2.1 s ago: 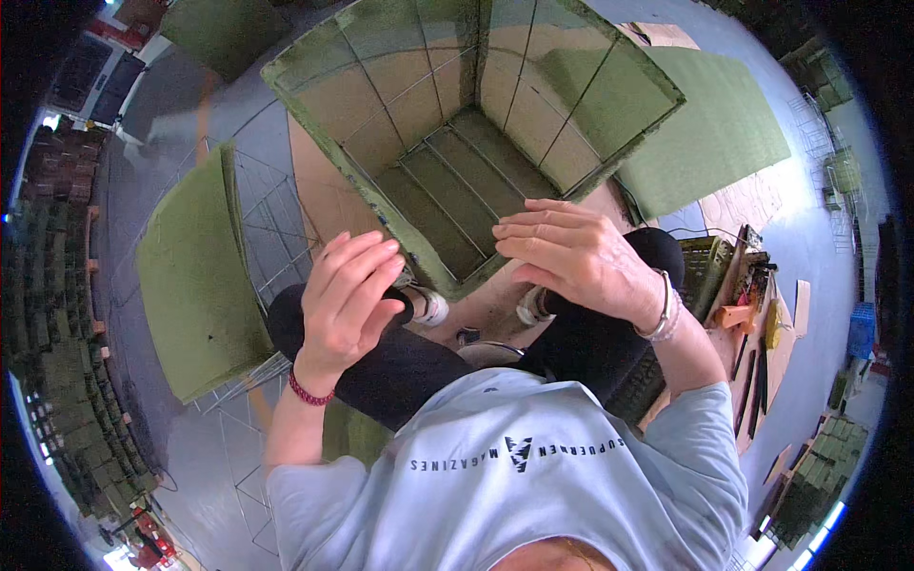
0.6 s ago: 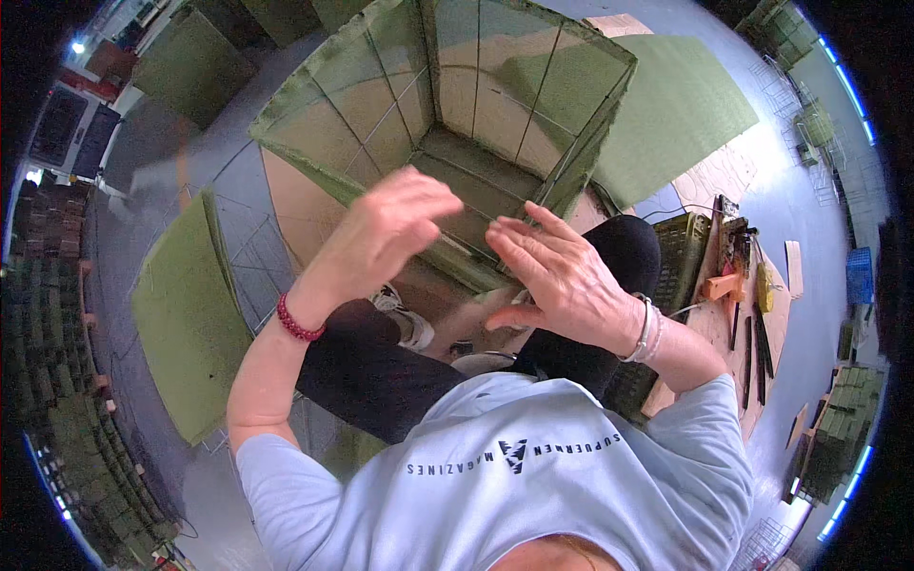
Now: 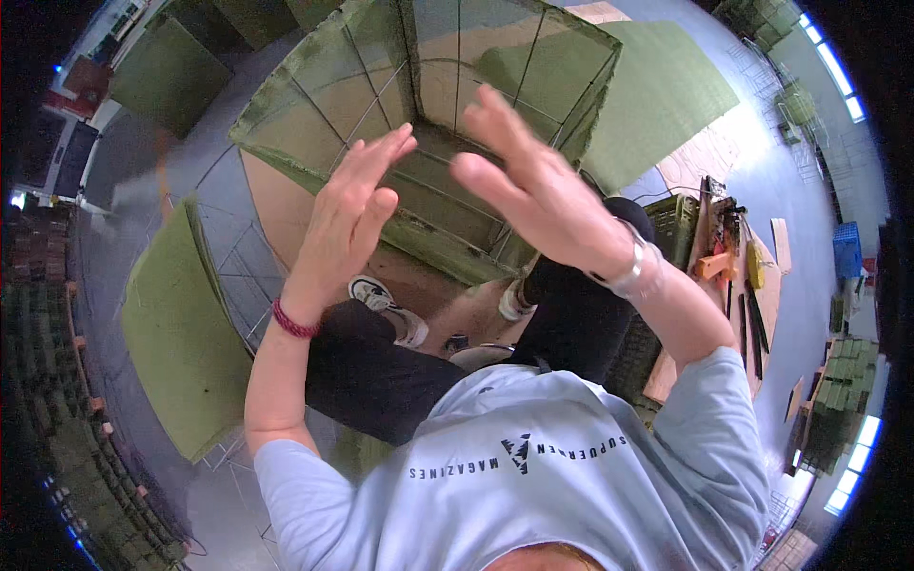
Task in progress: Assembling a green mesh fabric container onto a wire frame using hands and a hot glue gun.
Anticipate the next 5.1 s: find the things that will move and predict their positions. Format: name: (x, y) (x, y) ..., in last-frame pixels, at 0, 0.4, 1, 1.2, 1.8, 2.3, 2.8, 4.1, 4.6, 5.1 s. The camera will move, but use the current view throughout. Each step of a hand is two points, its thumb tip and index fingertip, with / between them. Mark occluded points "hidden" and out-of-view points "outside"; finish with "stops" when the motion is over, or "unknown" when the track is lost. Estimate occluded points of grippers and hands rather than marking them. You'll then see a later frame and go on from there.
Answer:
green mesh container with wire frame: (431, 121) (432, 127) (456, 122) (446, 123) (447, 121) (450, 105) (446, 103) (439, 120) (436, 122) (431, 127)
left hand: (405, 204)/(413, 130) (545, 316)/(461, 274) (484, 301)/(490, 230) (488, 302)/(494, 257) (493, 283)/(483, 246) (501, 292)/(487, 273) (492, 293)/(489, 265) (505, 307)/(492, 265) (527, 296)/(506, 278) (521, 297)/(506, 281)
right hand: (455, 172)/(490, 105) (510, 228)/(522, 180) (534, 301)/(521, 263) (520, 290)/(518, 264) (547, 255)/(539, 232) (542, 275)/(539, 255) (564, 229)/(546, 195) (557, 256)/(562, 235) (571, 254)/(570, 229) (578, 239)/(569, 223)

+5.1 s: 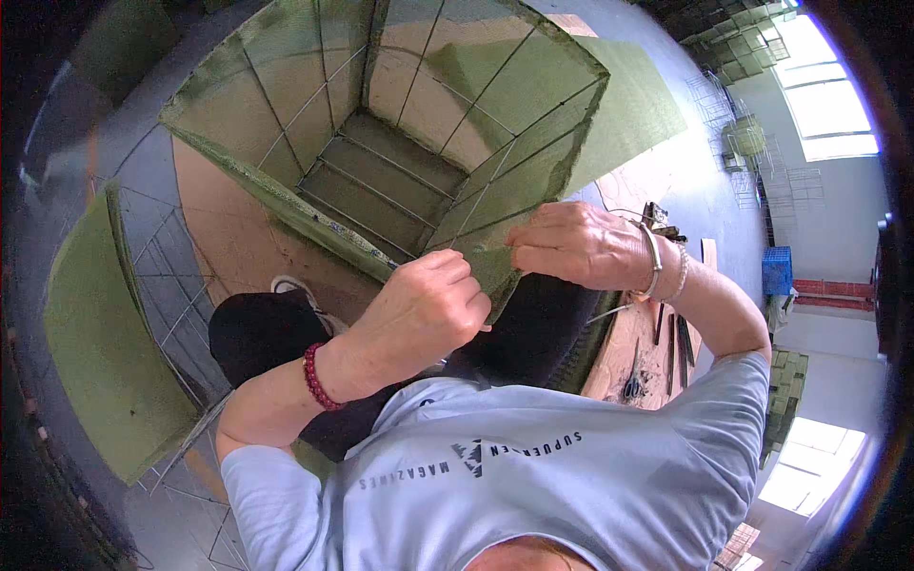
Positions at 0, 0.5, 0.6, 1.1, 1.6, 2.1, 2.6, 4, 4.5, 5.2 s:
green mesh container with wire frame: (394, 134) (387, 134) (384, 136) (380, 139) (382, 141) (383, 139) (385, 137) (395, 128) (410, 119) (406, 120)
left hand: (474, 331)/(460, 315) (474, 332)/(461, 316) (472, 334)/(460, 316) (472, 331)/(459, 316) (468, 328)/(456, 314) (470, 331)/(459, 311) (470, 331)/(456, 314) (435, 308)/(432, 288) (417, 308)/(417, 268) (401, 286)/(389, 248)
right hand: (538, 275)/(531, 259) (549, 264)/(537, 242) (547, 262)/(532, 241) (523, 291)/(512, 273) (513, 315)/(509, 297) (523, 322)/(506, 283) (545, 240)/(538, 222) (533, 293)/(508, 231) (532, 271)/(527, 178) (476, 276)/(484, 216)

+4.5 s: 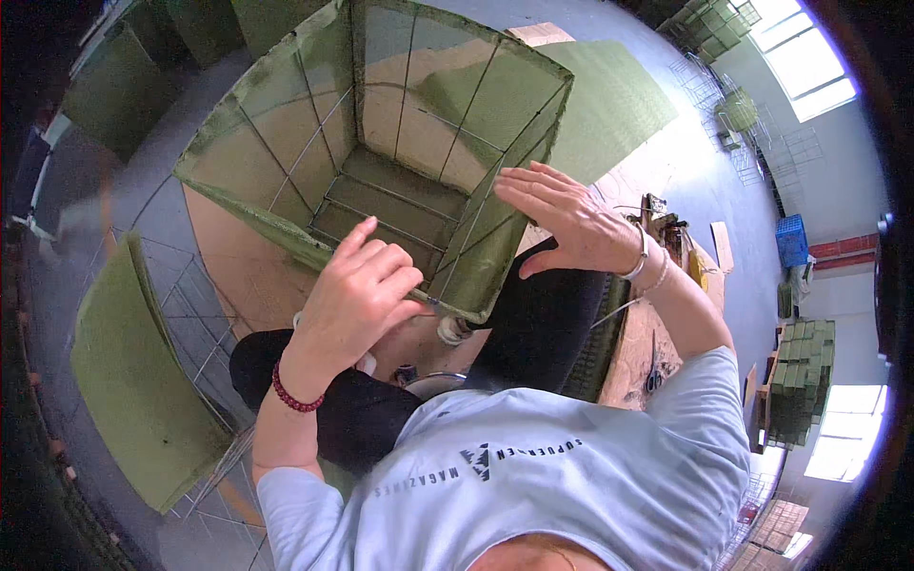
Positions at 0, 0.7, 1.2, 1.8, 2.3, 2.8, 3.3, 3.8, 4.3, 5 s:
green mesh container with wire frame: (391, 151) (386, 152) (420, 133) (438, 143) (422, 145) (415, 148) (405, 147) (419, 142) (430, 144) (406, 149)
left hand: (420, 319)/(414, 282) (402, 300)/(387, 266) (453, 252)/(430, 235) (459, 257)/(448, 223) (453, 257)/(441, 234) (454, 261)/(432, 237) (434, 251)/(423, 230) (443, 245)/(435, 230) (456, 250)/(435, 235) (475, 255)/(422, 244)
right hand: (525, 274)/(506, 188) (465, 282)/(466, 227) (489, 316)/(465, 225) (533, 310)/(541, 270) (529, 296)/(546, 266) (505, 287)/(530, 262) (457, 274)/(479, 251) (443, 259)/(466, 250) (460, 268)/(481, 252) (553, 238)/(569, 250)

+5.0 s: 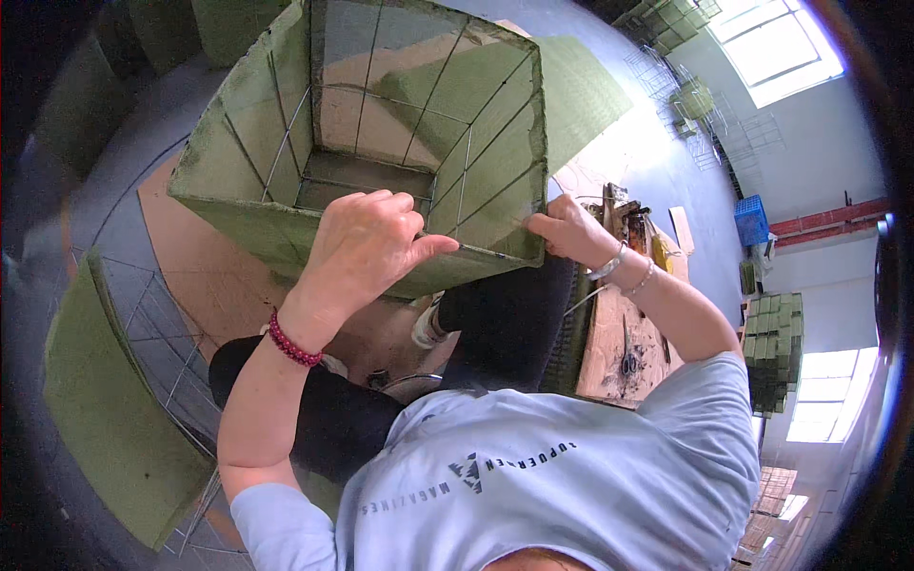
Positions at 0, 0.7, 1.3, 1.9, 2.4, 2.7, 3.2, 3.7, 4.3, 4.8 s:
green mesh container with wire frame: (374, 146) (372, 140) (369, 135) (382, 131) (388, 133) (379, 134) (382, 130) (377, 131) (386, 128) (371, 113)
left hand: (451, 251)/(396, 243) (452, 251)/(396, 244) (455, 250)/(396, 245) (452, 249)/(397, 242) (454, 250)/(400, 242) (449, 249)/(395, 242) (438, 246)/(413, 230) (473, 233)/(450, 230) (395, 242)/(389, 227) (426, 188)/(409, 192)
right hand: (524, 230)/(539, 240) (518, 206)/(552, 227) (531, 164)/(554, 190) (539, 153)/(543, 179) (520, 134)/(536, 167) (519, 131)/(536, 150) (521, 88)/(535, 109) (495, 62)/(515, 79) (454, 234)/(483, 228) (426, 205)/(464, 190)

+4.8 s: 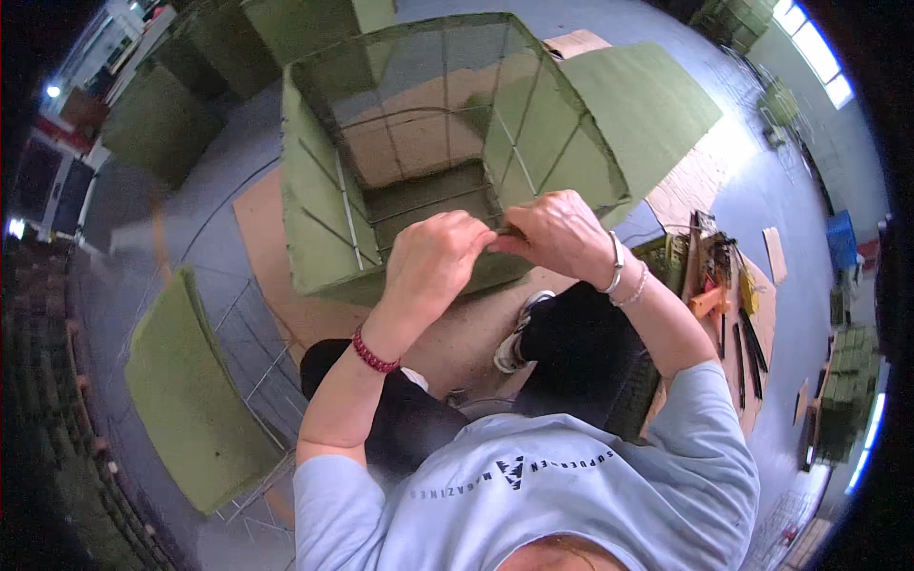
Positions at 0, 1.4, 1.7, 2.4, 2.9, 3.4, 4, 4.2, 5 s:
green mesh container with wire frame: (436, 163) (442, 185) (446, 179) (432, 167) (445, 155) (445, 161) (440, 156) (441, 154) (435, 158)
left hand: (491, 238)/(476, 240) (353, 277)/(341, 274) (354, 266)/(342, 268) (450, 271)/(385, 280) (431, 298)/(406, 253) (455, 262)/(392, 255) (466, 254)/(419, 268) (473, 252)/(427, 260) (472, 252)/(429, 267)
right hand: (492, 253)/(534, 234) (434, 272)/(455, 240) (420, 284)/(468, 246) (421, 299)/(441, 258) (430, 292)/(424, 248) (426, 295)/(441, 247) (534, 148)/(540, 155) (578, 107)/(605, 121) (607, 174)/(635, 180)

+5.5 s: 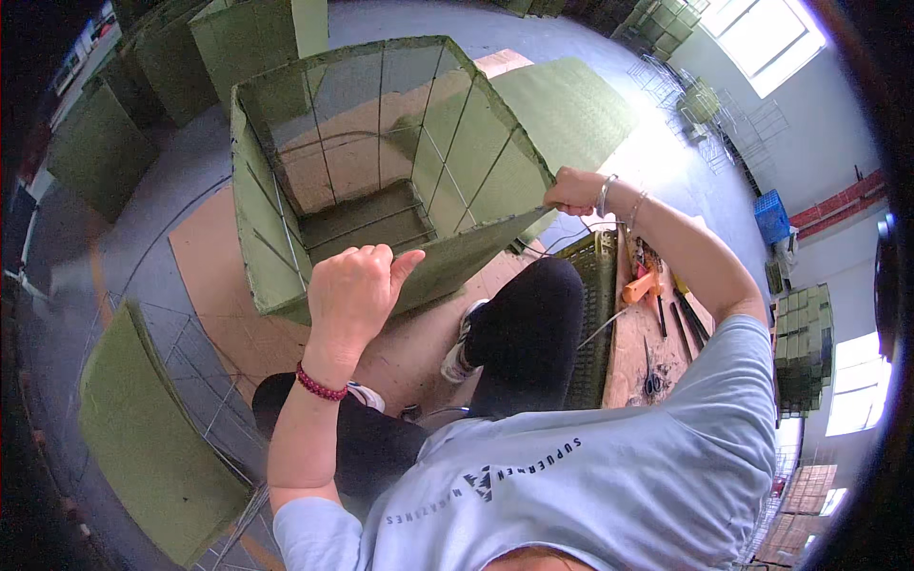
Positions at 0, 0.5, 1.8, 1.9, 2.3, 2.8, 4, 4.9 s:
green mesh container with wire frame: (377, 177) (381, 176) (373, 181) (372, 179) (390, 165) (383, 166) (354, 194) (330, 330)
left hand: (421, 254)/(376, 277) (410, 259)/(382, 264) (356, 256)/(336, 254) (356, 259)/(340, 263) (271, 210)/(275, 241) (300, 68)/(287, 64) (236, 163)/(220, 134) (204, 352)/(160, 329)
right hand: (544, 199)/(565, 212) (483, 240)/(482, 220) (404, 264)/(409, 232) (404, 263)/(409, 231) (399, 269)/(406, 234) (399, 280)/(410, 261) (473, 207)/(473, 220) (453, 278)/(457, 244)

